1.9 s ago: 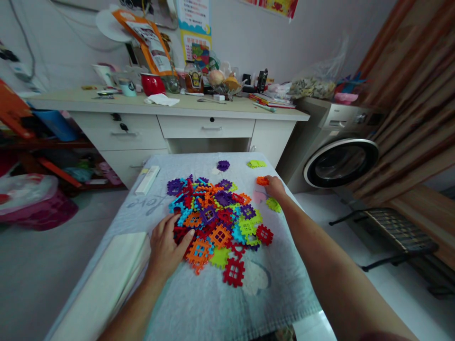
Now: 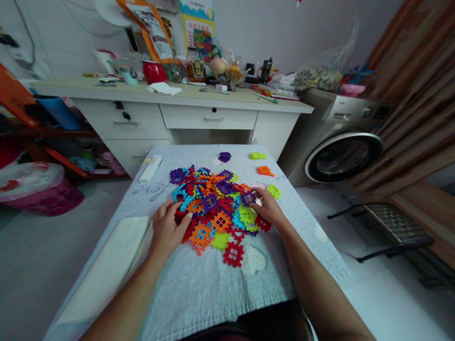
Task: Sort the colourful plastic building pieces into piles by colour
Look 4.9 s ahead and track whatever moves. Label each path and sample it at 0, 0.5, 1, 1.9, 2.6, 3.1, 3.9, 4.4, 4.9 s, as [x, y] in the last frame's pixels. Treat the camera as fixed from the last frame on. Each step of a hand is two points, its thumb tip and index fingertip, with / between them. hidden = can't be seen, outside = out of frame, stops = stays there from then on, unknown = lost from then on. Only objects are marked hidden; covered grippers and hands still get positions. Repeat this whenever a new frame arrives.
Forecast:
purple square piece: [247, 198] [252, 189] [240, 161] [225, 155] [225, 155] [225, 155] hidden hidden hidden
purple plastic piece: [225, 175] [225, 175] [225, 175] [225, 175] [228, 173] [234, 159] [227, 155] [227, 155] hidden
lime green square piece: hidden hidden [233, 177] [233, 177] [233, 177] [233, 177] [232, 175] [263, 166] [272, 187]
right hand: [251, 204]/[250, 190] [254, 195]/[255, 182] [240, 164]/[242, 160] [234, 164]/[232, 159] [229, 174]/[232, 172] [238, 161]/[240, 160] [236, 179]/[235, 174] [266, 168]/[270, 167] [275, 182]/[277, 183]

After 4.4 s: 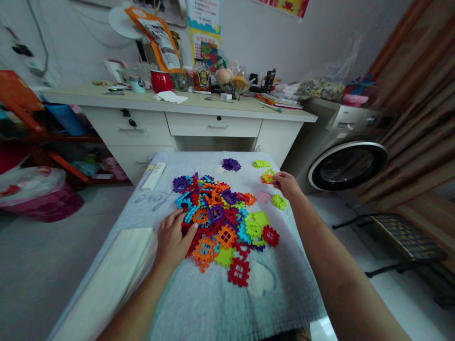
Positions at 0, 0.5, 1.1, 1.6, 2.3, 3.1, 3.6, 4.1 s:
lime green plastic piece: [279, 202] [279, 202] [280, 202] [278, 198] [260, 163] stops
lime green square piece: [269, 176] [279, 198] [280, 199] [279, 195] [261, 161] stops
right hand: [272, 177]/[275, 177] [281, 193]/[284, 193] [279, 202]/[281, 198] [277, 197]/[279, 194] [265, 159]/[268, 159] unknown

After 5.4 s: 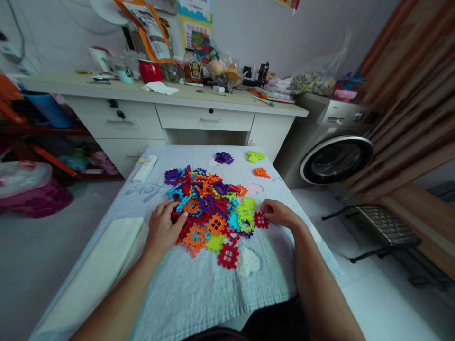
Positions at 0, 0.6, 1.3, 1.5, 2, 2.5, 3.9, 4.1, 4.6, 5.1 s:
red window piece: [261, 220] [270, 195] stops
lime green plastic tile: [248, 205] [248, 205] [248, 205] [248, 205] [247, 206] [250, 200] [249, 154] [251, 155] [251, 155] hidden
right hand: [266, 216]/[262, 214] [274, 194]/[276, 196] [268, 197]/[273, 193] [264, 199]/[264, 192] [254, 210]/[249, 203] [254, 198]/[254, 203] [250, 154]/[253, 151] [255, 156]/[257, 153] [249, 204]/[247, 201] [246, 211]/[243, 204]

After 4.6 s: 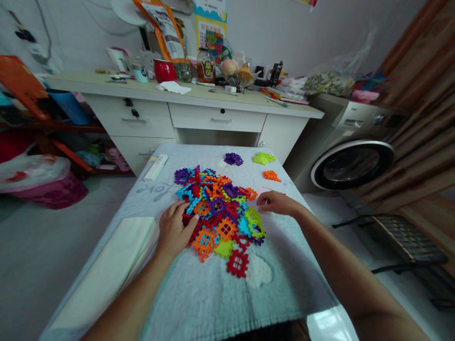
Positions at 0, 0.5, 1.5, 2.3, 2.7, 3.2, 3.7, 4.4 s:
lime green window piece: [252, 216] [252, 214] [262, 183] [260, 157] [262, 158] [262, 158] hidden hidden
lime green frame piece: [257, 228] [257, 228] [257, 228] [257, 228] [257, 228] [255, 224] [253, 214] [262, 182]
right hand: [260, 209]/[259, 206] [257, 217]/[253, 209] [263, 184]/[268, 180] [263, 157]/[267, 153] [265, 164]/[267, 160] [251, 248]/[250, 219] [256, 226]/[253, 219] [265, 182]/[267, 182]

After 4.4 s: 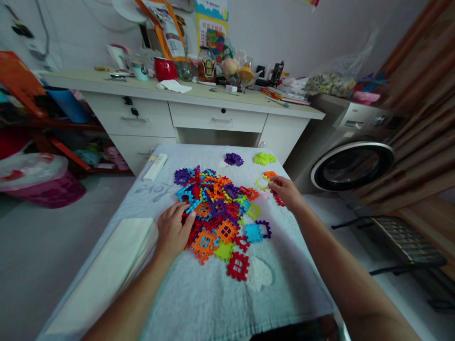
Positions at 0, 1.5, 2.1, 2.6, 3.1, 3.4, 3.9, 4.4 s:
lime green frame piece: [262, 183] [265, 159] hidden hidden hidden hidden hidden hidden
purple frame piece: [263, 229] [264, 231] [265, 218] [253, 184] [235, 161] [232, 158] [232, 158] hidden
left hand: [192, 213]/[191, 206] [193, 213]/[192, 207] [193, 214]/[191, 207] [195, 215]/[192, 205] [194, 214]/[192, 205] [194, 215]/[192, 205] [198, 218]/[191, 202] [199, 221]/[194, 205]
right hand: [266, 183]/[268, 183] [268, 226]/[263, 214] [271, 215]/[268, 221] [258, 182]/[261, 184] [241, 163]/[244, 163] [234, 160]/[237, 160] [257, 189]/[256, 187] [259, 204]/[251, 196]

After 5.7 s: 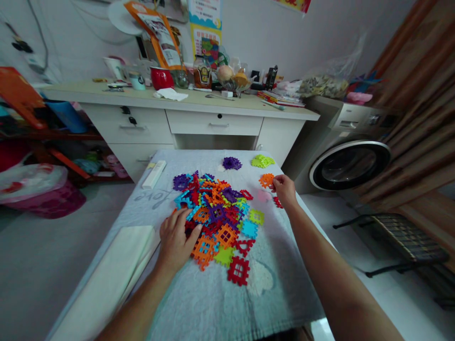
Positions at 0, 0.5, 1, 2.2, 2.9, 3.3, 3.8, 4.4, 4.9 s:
red plastic piece: [246, 194] [246, 194] [246, 195] [281, 201] stops
lime green ring piece: [256, 217] [256, 217] [256, 217] [256, 217] [257, 215] [262, 198] [258, 161] stops
right hand: [273, 181]/[272, 181] [273, 184]/[270, 181] [249, 202]/[246, 196] [290, 204]/[282, 198] [260, 220]/[256, 213] [268, 193]/[268, 199] [260, 164]/[263, 164] [255, 161]/[258, 158] [253, 192]/[251, 190]

